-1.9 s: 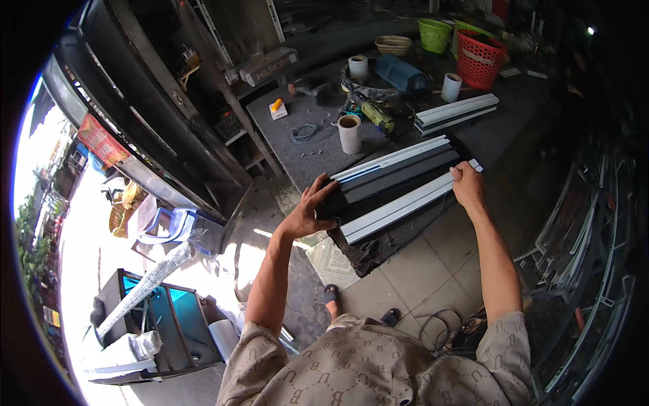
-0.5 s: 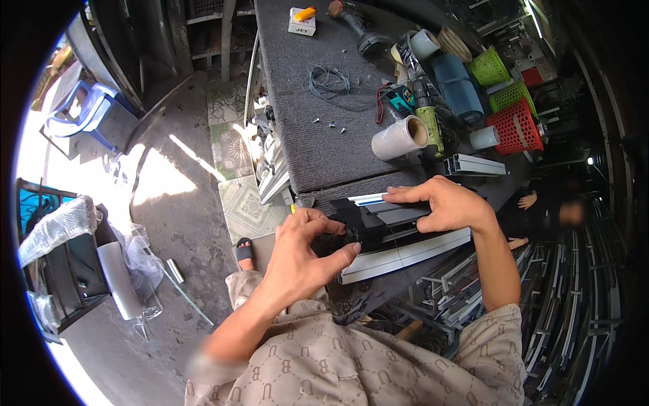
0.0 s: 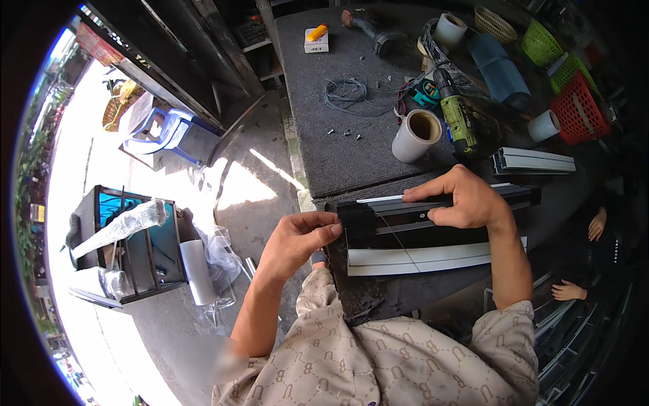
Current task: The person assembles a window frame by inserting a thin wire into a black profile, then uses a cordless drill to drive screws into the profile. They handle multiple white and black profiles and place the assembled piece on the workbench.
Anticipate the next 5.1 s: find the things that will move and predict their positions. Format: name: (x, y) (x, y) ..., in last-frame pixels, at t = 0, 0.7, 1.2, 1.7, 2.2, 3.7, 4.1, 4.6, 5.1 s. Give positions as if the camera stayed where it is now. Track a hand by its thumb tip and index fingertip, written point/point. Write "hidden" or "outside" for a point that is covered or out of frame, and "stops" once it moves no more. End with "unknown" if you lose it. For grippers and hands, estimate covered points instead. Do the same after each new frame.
black profile assembly: (421, 210) (453, 197) (415, 196) (438, 198) stops
thin wire: (398, 241) (374, 202) (386, 206) (394, 212) (408, 215) (400, 189) outside outside outside
left hand: (336, 228)/(334, 221) (329, 206)/(333, 215) (325, 205)/(331, 214) (333, 225)/(324, 220) (359, 251)/(343, 229) (351, 288)/(345, 252) (355, 289)/(351, 252) stops
right hand: (436, 215)/(407, 197) (387, 215)/(397, 211) (414, 203)/(423, 203) (422, 217)/(439, 213) (450, 232)/(463, 229) (470, 102)/(485, 73) outside unknown

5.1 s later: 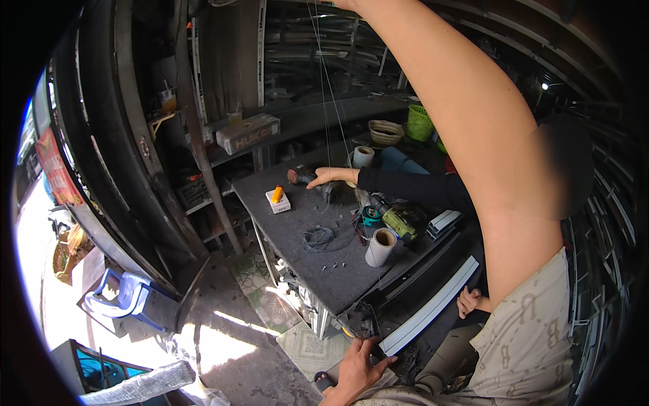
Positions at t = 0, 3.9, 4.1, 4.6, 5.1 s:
right hand: outside (418, 355)/(428, 337) (429, 369)/(436, 354) (474, 315)/(477, 306) (473, 222)/(475, 204)

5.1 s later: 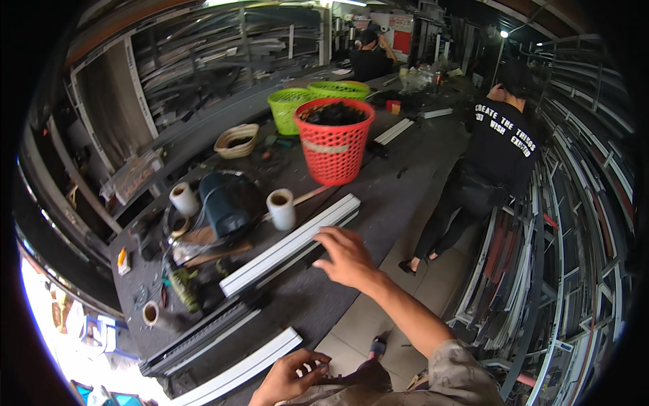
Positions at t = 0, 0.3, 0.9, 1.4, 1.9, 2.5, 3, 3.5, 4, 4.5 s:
white aluminium profile: (291, 244) (288, 248) (285, 231) (287, 221) (301, 235) stops
dark gray profile: (294, 255) (294, 255) (294, 255) (294, 255) (282, 254) (289, 228) (354, 249) (358, 253) (371, 242) (371, 242)
left hand: (326, 370)/(328, 360) (380, 308)/(376, 299) (392, 278)/(385, 273) (351, 275)/(343, 268) (351, 274)/(343, 266) (351, 277)/(344, 267) (353, 285)/(347, 272) (348, 276)/(339, 258) (349, 275)/(339, 260) (359, 260)/(353, 245)
right hand: (318, 264)/(317, 237) (315, 250)/(302, 230) (329, 222)/(317, 202) (326, 214)/(316, 197) (317, 245)/(303, 227) (336, 224)/(322, 204) (375, 241)/(354, 233) (365, 259)/(357, 237) (385, 216)/(399, 204) (392, 210)/(399, 199)

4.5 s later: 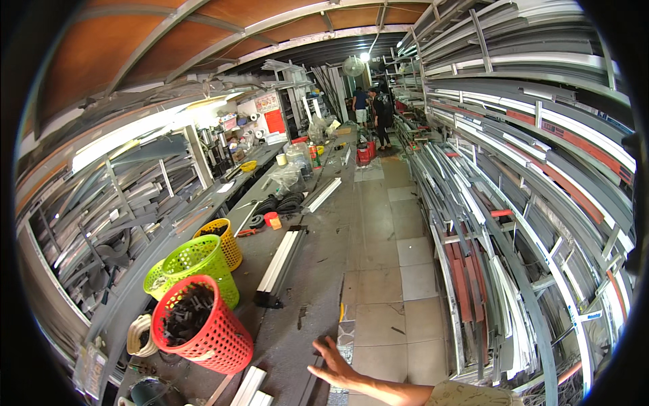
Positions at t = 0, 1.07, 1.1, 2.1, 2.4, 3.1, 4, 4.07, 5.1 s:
black plastic end piece: hidden hidden hidden hidden (282, 177) (284, 169) (356, 190) (359, 196) (299, 385)
black plastic end piece: hidden hidden hidden hidden hidden hidden (348, 185) (353, 194) (395, 393)
left hand: outside (303, 195)/(304, 192) (300, 187)/(301, 185) (278, 200)/(277, 201) (274, 183)/(274, 182) (278, 178)/(275, 179) (347, 196)/(344, 196) (350, 205)/(348, 205) (394, 403)/(381, 398)
right hand: (309, 367)/(315, 342) (377, 285)/(376, 286) (377, 278)/(376, 279) (370, 187)/(369, 189) (368, 187)/(366, 190) (359, 177)/(358, 179) (349, 198)/(349, 208) (352, 206)/(353, 216) (317, 376)/(307, 378)

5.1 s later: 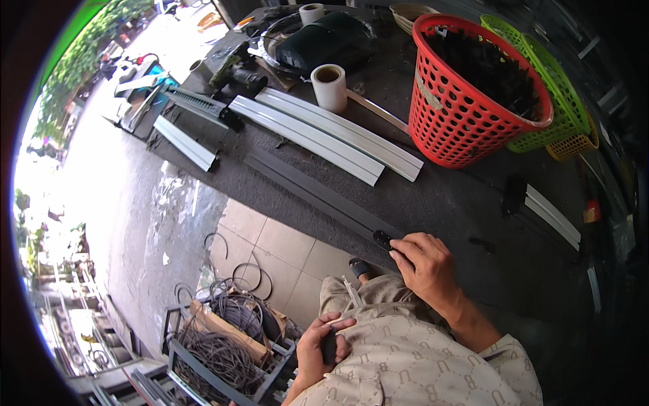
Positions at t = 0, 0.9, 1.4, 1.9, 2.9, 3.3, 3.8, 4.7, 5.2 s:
black plastic end piece: (383, 240) (387, 235) (383, 235) (389, 238) (419, 270) stops
black plastic end piece: (329, 345) (258, 156) (278, 173) (276, 175) (290, 197) hidden hidden hidden hidden
shallow yellow basket of screws: (629, 274) (629, 274) (629, 274) (629, 274) (629, 274) (629, 274) (629, 274) (623, 265) (634, 259)
left hand: (323, 327)/(338, 315) (278, 172)/(285, 158) (289, 184)/(302, 166) (294, 186)/(306, 166) (371, 290)/(394, 282) (485, 362)/(491, 361) (550, 361)/(553, 360) (601, 313)/(601, 306) (600, 322)/(601, 314)
right hand: (396, 255)/(397, 242) (404, 255)/(405, 244) (400, 254)/(403, 242) (405, 256)/(409, 243) (454, 317)/(473, 319) (487, 365)/(495, 366) (542, 370)/(543, 369) (622, 272)/(617, 271) unknown

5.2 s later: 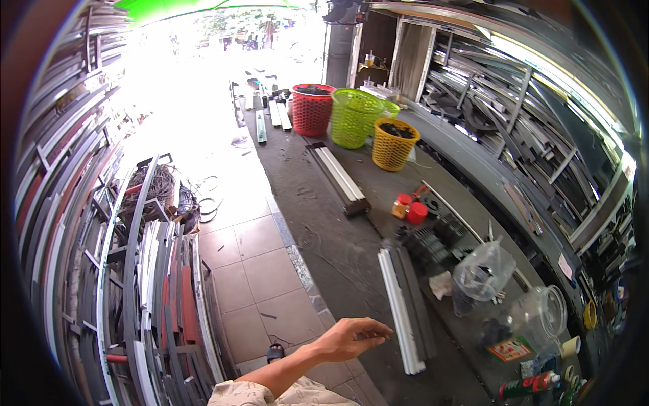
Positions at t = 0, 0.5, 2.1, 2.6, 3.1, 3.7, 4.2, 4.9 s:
shallow yellow basket of screws: (548, 362) (520, 222) (296, 81) (295, 89) stops
small screws: hidden hidden hidden hidden hidden hidden (290, 82) (247, 94)
left hand: (381, 340)/(390, 331) (256, 247)/(268, 242) (226, 103)/(227, 103) (245, 98)/(246, 95) (246, 98)/(248, 96) (246, 98)/(248, 96) (245, 98)/(247, 96) (249, 93)/(250, 95)

